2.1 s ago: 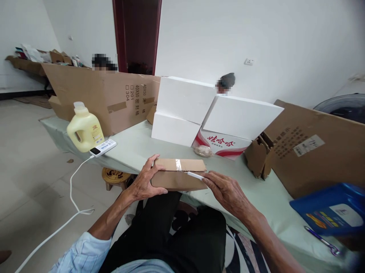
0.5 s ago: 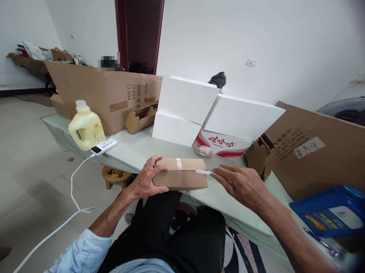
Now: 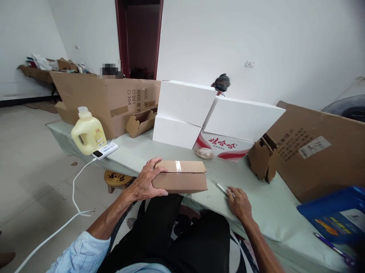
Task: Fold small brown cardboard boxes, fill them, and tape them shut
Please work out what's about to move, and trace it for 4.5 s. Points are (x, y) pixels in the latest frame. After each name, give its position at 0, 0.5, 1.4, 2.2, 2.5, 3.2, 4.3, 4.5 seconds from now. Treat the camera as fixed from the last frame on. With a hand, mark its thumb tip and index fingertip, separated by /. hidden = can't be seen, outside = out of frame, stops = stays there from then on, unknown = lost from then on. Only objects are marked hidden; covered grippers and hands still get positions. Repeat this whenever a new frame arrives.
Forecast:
small brown cardboard box: (179, 176) (177, 178) (177, 177) (178, 178) (179, 179) (178, 183) (174, 190) (174, 191)
white utility knife: (225, 190) (231, 198) stops
strip of clear tape: (178, 167) (178, 167) (178, 167) (178, 167) (178, 167) (178, 167) (185, 180) (185, 181)
left hand: (165, 193)/(167, 172) (166, 179)/(169, 169) (162, 170)/(166, 165) (163, 176)/(168, 168) (164, 174)/(168, 170) (165, 177)/(170, 177) (177, 177)/(176, 181) (177, 174)/(175, 178)
right hand: (227, 186)/(226, 188) (189, 181)/(189, 178) (187, 185)/(196, 168) (189, 181)/(193, 173) (188, 183)/(193, 174) (187, 183)/(186, 178) stops

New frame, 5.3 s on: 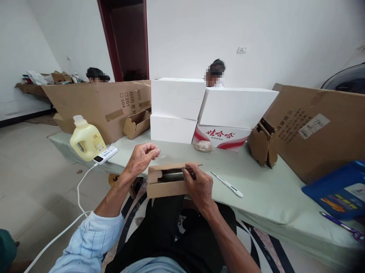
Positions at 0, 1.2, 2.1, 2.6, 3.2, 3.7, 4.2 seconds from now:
small brown cardboard box: (170, 180) (173, 176) (174, 176) (173, 174) (169, 170) (172, 178) (172, 178)
strip of clear tape: (161, 156) (177, 174) (176, 176) (173, 176) (171, 174) (182, 156) (181, 158)
left hand: (160, 150)/(158, 155) (171, 172)/(176, 171) (171, 170)/(173, 176) (167, 173)/(166, 180) (165, 166)/(161, 171) (172, 150)/(169, 154) (174, 155)/(172, 157)
right hand: (185, 168)/(184, 165) (182, 159)/(182, 156) (180, 162)/(180, 156) (181, 158)/(181, 156) (180, 152)/(181, 150) (189, 156)/(185, 150) (181, 159)/(180, 161)

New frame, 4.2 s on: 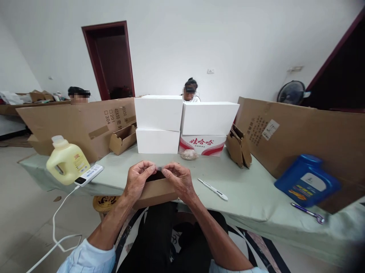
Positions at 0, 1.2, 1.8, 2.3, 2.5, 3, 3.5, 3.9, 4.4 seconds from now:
small brown cardboard box: (156, 190) (159, 183) (159, 181) (159, 181) (158, 182) (158, 183) (166, 181) (167, 185) (157, 194)
strip of clear tape: (159, 168) (190, 153) (195, 154) (192, 155) (192, 155) hidden hidden hidden hidden
left hand: (156, 166)/(155, 168) (160, 176)/(162, 168) (159, 179)/(164, 176) (160, 179)/(165, 177) (159, 180)/(165, 177) (159, 181)/(164, 178) (162, 179)/(166, 177) (163, 193)/(166, 172) (145, 202)/(143, 183)
right hand: (163, 169)/(162, 171) (191, 153)/(193, 159) (194, 153)/(198, 158) (192, 155)/(194, 157) (192, 155)/(194, 156) (191, 155)/(192, 155) (190, 155)/(193, 156) (193, 159)/(192, 159) (175, 203)/(176, 185)

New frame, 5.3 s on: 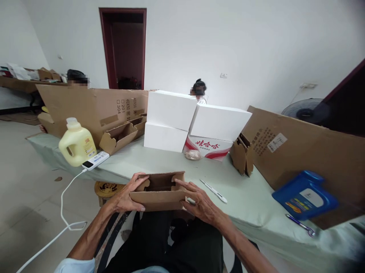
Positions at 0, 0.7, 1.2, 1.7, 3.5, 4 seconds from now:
small brown cardboard box: (160, 192) (167, 194) (173, 193) (182, 193) (255, 155) (255, 155)
small brown cardboard box: (118, 137) (118, 137) (118, 137) (118, 137) (125, 134) (129, 136)
left hand: (145, 209)/(150, 177) (139, 221)/(150, 179) (151, 184)/(141, 163) (172, 166)/(153, 148) (120, 144)/(118, 142) (120, 144)/(121, 142)
right hand: (182, 201)/(176, 197) (188, 196)/(194, 181) (196, 197)/(208, 183) (203, 213)/(196, 215) (223, 184)/(222, 183) (206, 182)/(205, 180)

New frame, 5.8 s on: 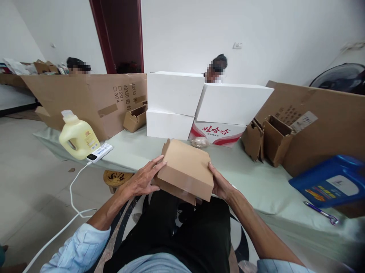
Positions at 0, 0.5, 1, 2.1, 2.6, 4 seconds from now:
small brown cardboard box: (184, 171) (181, 175) (180, 166) (178, 165) (180, 165) (181, 168)
strip of clear tape: hidden (185, 173) (185, 173) (186, 151) (193, 144) (198, 145)
left hand: (158, 188)/(167, 161) (166, 177)/(169, 163) (168, 156)/(170, 152) (159, 174)/(167, 149) (159, 176)/(170, 158) (162, 177)/(172, 160)
right hand: (206, 163)/(197, 170) (201, 168)/(194, 175) (199, 156)/(197, 154) (185, 154)/(183, 150) (190, 145)/(189, 149) (199, 146)/(198, 146)

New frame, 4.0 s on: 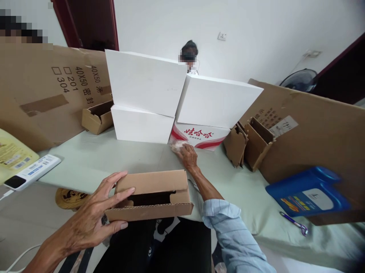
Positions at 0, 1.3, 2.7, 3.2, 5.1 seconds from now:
small brown cardboard box: (149, 196) (150, 195) (143, 208) (150, 223) (309, 147)
left hand: (121, 212)/(135, 189) (119, 216)/(134, 188) (105, 223)/(132, 184) (108, 217)/(114, 192) (124, 194)/(122, 189)
right hand: (179, 150)/(179, 150) (184, 149)/(185, 145) (177, 223)/(165, 188) (181, 223)/(184, 203) (289, 154)/(286, 155)

